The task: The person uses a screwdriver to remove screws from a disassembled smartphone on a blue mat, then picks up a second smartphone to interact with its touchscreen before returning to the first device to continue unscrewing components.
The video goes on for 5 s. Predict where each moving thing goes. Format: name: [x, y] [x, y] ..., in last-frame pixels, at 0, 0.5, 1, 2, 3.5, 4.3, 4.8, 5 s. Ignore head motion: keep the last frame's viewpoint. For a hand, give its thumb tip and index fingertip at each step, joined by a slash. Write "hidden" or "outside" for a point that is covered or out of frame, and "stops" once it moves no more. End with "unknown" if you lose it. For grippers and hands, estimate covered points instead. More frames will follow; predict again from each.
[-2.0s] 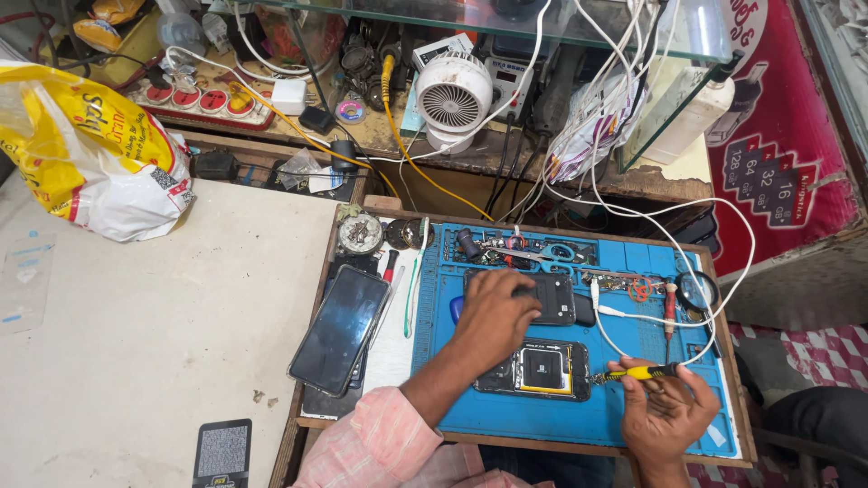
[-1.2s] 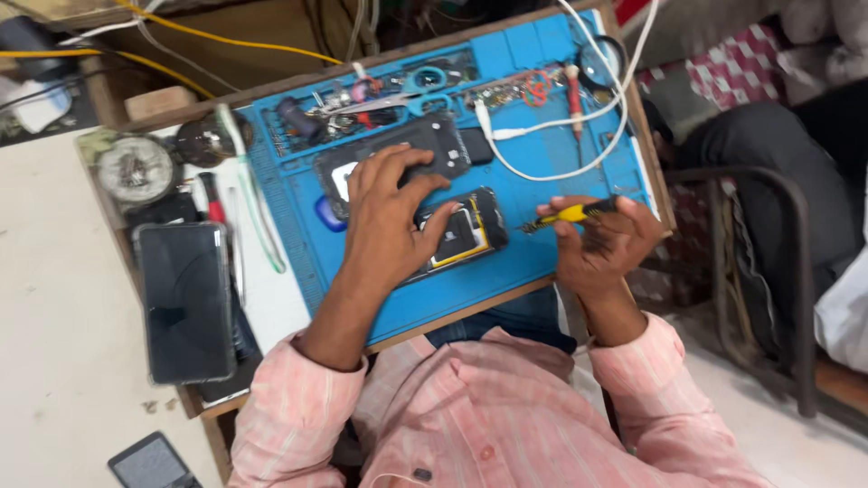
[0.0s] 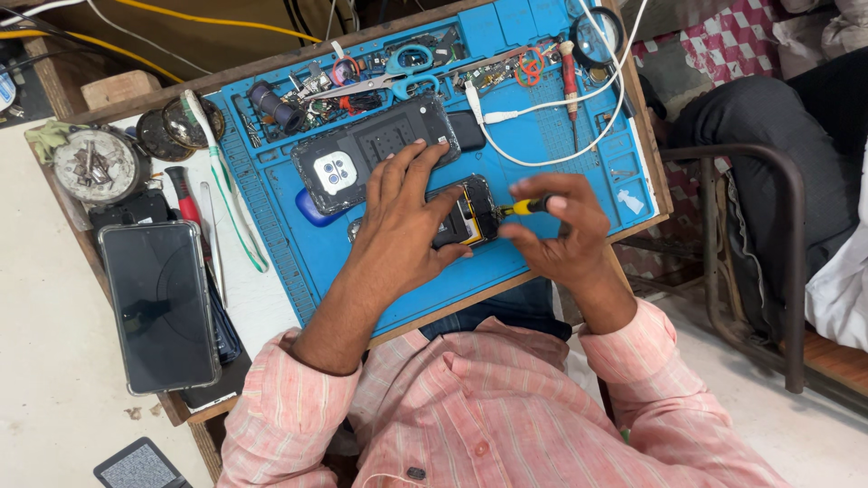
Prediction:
yellow and black screwdriver: [523, 207] [515, 206] [525, 194] [517, 197] [527, 184] [498, 196] [493, 204] [501, 197]
working smartphone in a clear case: [160, 306] [160, 306] [160, 306] [160, 306] [160, 306] [142, 274] [120, 289] [124, 296]
left hand: [466, 262]/[459, 194] [465, 262]/[459, 194] [466, 261]/[463, 206] [466, 263]/[468, 205] [382, 177]/[375, 166] [192, 300]/[54, 286] [172, 312]/[48, 309] [169, 335]/[46, 336]
right hand: [513, 217]/[558, 196] [509, 219]/[538, 191] [519, 207]/[561, 174] [516, 224]/[547, 182] [517, 196]/[558, 172] [485, 199]/[529, 184] [484, 208]/[524, 193] [489, 202]/[530, 185]

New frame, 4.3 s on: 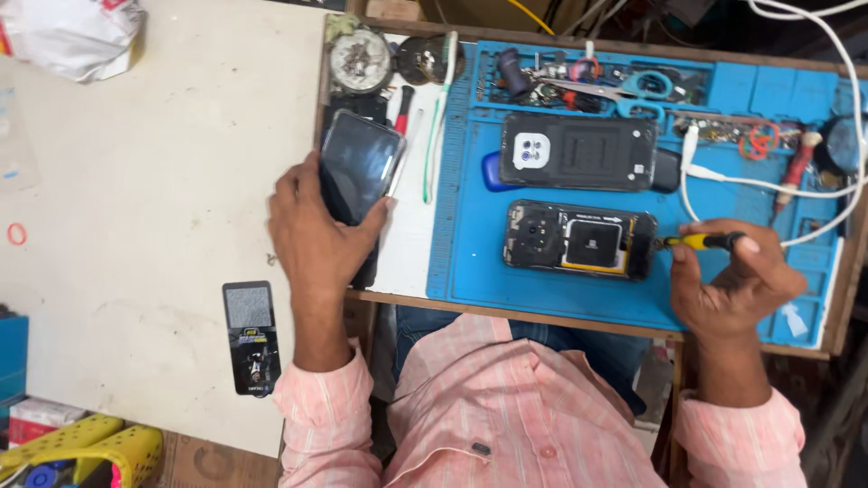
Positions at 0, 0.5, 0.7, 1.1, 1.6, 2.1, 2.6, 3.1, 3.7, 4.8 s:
yellow and black screwdriver: [696, 241] [682, 246] [692, 244] [703, 236] [703, 233] [697, 231] [701, 228] [704, 226] [701, 226] [687, 227]
working smartphone in a clear case: [357, 171] [336, 175] [335, 182] [329, 195] [325, 197] [322, 198] [318, 195] stops
left hand: [384, 206]/[311, 151] [368, 209]/[297, 166] [360, 225]/[287, 184] [323, 252]/[304, 218] [331, 251]/[299, 221] [338, 253]/[293, 207] [327, 259]/[302, 201] [305, 249]/[293, 215] [301, 251]/[275, 209] [379, 234]/[311, 139]
right hand: [674, 239]/[744, 243] [666, 246]/[729, 250] [672, 244]/[738, 245] [688, 241]/[751, 236] [689, 240]/[748, 234] [684, 238]/[742, 232] [687, 234]/[746, 227] [689, 233]/[748, 225] [686, 232]/[748, 224] [672, 230]/[728, 227]

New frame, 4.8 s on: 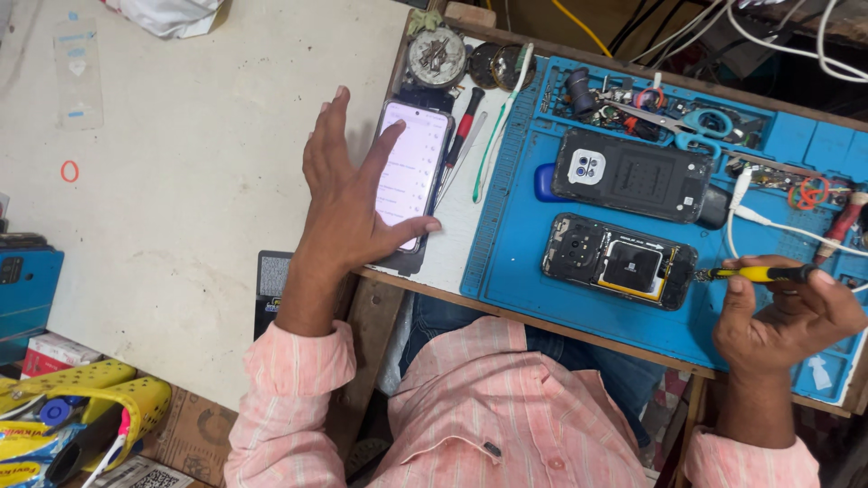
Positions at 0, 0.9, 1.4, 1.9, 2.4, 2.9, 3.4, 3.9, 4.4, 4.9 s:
yellow and black screwdriver: [755, 274] [754, 275] [756, 272] [754, 267] [755, 266] [756, 263] [753, 262] [756, 261] [763, 252] [751, 256]
left hand: [443, 226]/[397, 123] [457, 221]/[412, 106] [423, 257]/[377, 184] [419, 255]/[379, 193] [418, 255]/[385, 204] [405, 245]/[364, 198] [403, 240]/[363, 187] [404, 235]/[388, 210] [426, 238]/[408, 192] [423, 237]/[417, 198]
right hand: [737, 274]/[803, 280] [729, 274]/[803, 282] [735, 271]/[806, 278] [733, 270]/[801, 275] [735, 267]/[802, 271] [737, 265]/[804, 272] [733, 264]/[800, 271] [735, 262]/[802, 268] [741, 253]/[814, 254] [732, 255]/[796, 262]

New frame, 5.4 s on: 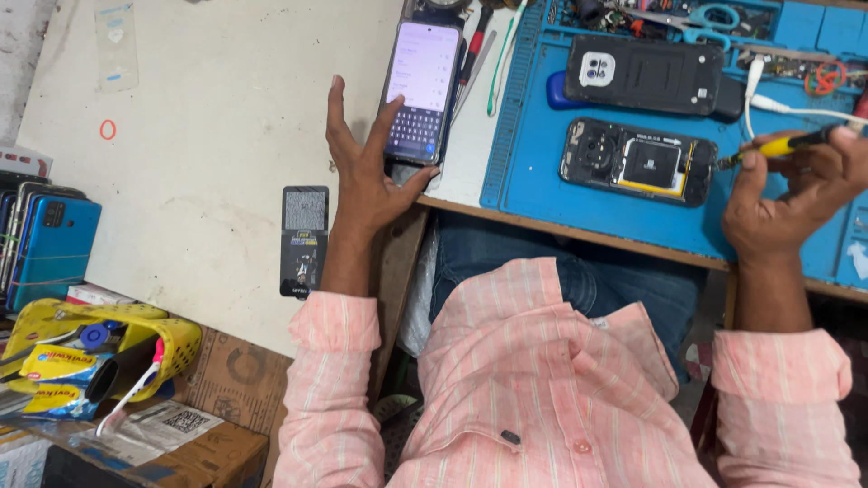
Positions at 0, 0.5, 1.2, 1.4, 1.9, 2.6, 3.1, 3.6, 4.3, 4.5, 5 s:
left hand: [442, 171]/[400, 99] [445, 173]/[399, 102] [446, 158]/[414, 92] [452, 150]/[419, 60] [413, 165]/[413, 105] [366, 134]/[403, 115] [358, 130]/[396, 103] [365, 124]/[393, 78] [361, 124]/[400, 107] [360, 127]/[404, 94] [434, 164]/[435, 118]

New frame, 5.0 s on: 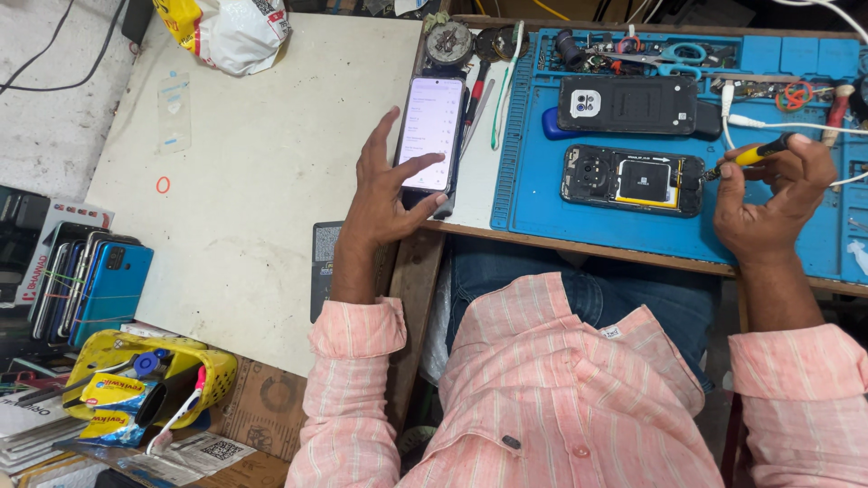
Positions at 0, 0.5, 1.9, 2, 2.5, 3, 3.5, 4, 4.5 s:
yellow and black screwdriver: [749, 157] [745, 155] [761, 150] [775, 139] [798, 138] [798, 136] [798, 143] [805, 144] [840, 142]
left hand: [440, 202]/[439, 163] [449, 217]/[441, 164] [506, 207]/[502, 159] [572, 220]/[574, 175] [662, 223]/[676, 148] [659, 228]/[664, 160] [659, 225]/[663, 167] [686, 214]/[700, 152] [713, 193]/[736, 155]
right hand: [728, 160]/[786, 142] [724, 160]/[783, 140] [752, 157]/[804, 130] [750, 146]/[816, 116] [760, 155]/[841, 113] [774, 145]/[859, 103] [775, 152]/[859, 111] [780, 153]/[866, 111] [817, 148]/outside

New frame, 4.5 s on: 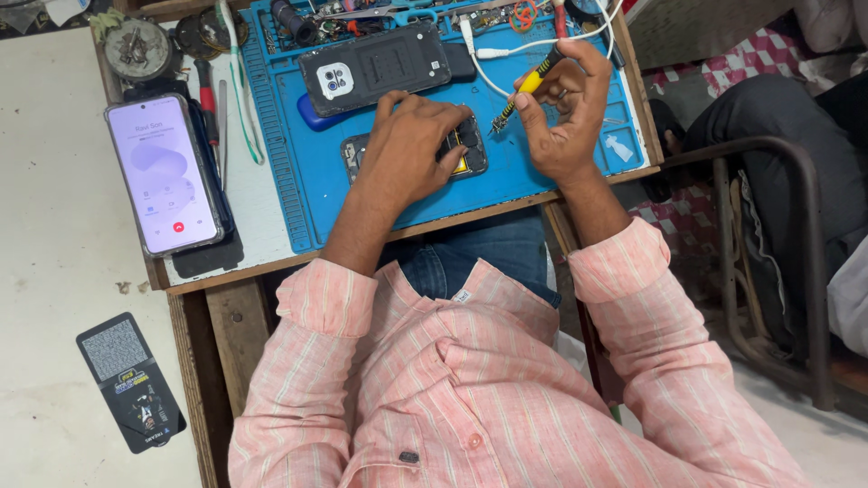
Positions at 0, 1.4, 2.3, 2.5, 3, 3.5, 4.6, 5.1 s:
yellow and black screwdriver: [529, 84] [504, 97] [502, 98] [506, 98] [506, 99] [502, 107] [502, 104] [522, 94]
left hand: [465, 153]/[466, 114] [463, 159]/[463, 95] [471, 160]/[456, 121] [470, 154]/[466, 107] [470, 159]/[473, 100] [464, 155]/[469, 118] [465, 159]/[467, 116] [471, 160]/[474, 103]
right hand: [518, 93]/[563, 45] [490, 110]/[526, 67] [493, 110]/[524, 70] [487, 116]/[525, 72] [491, 111]/[528, 71] [493, 117]/[525, 81] [491, 118]/[520, 76] [506, 106]/[553, 66]

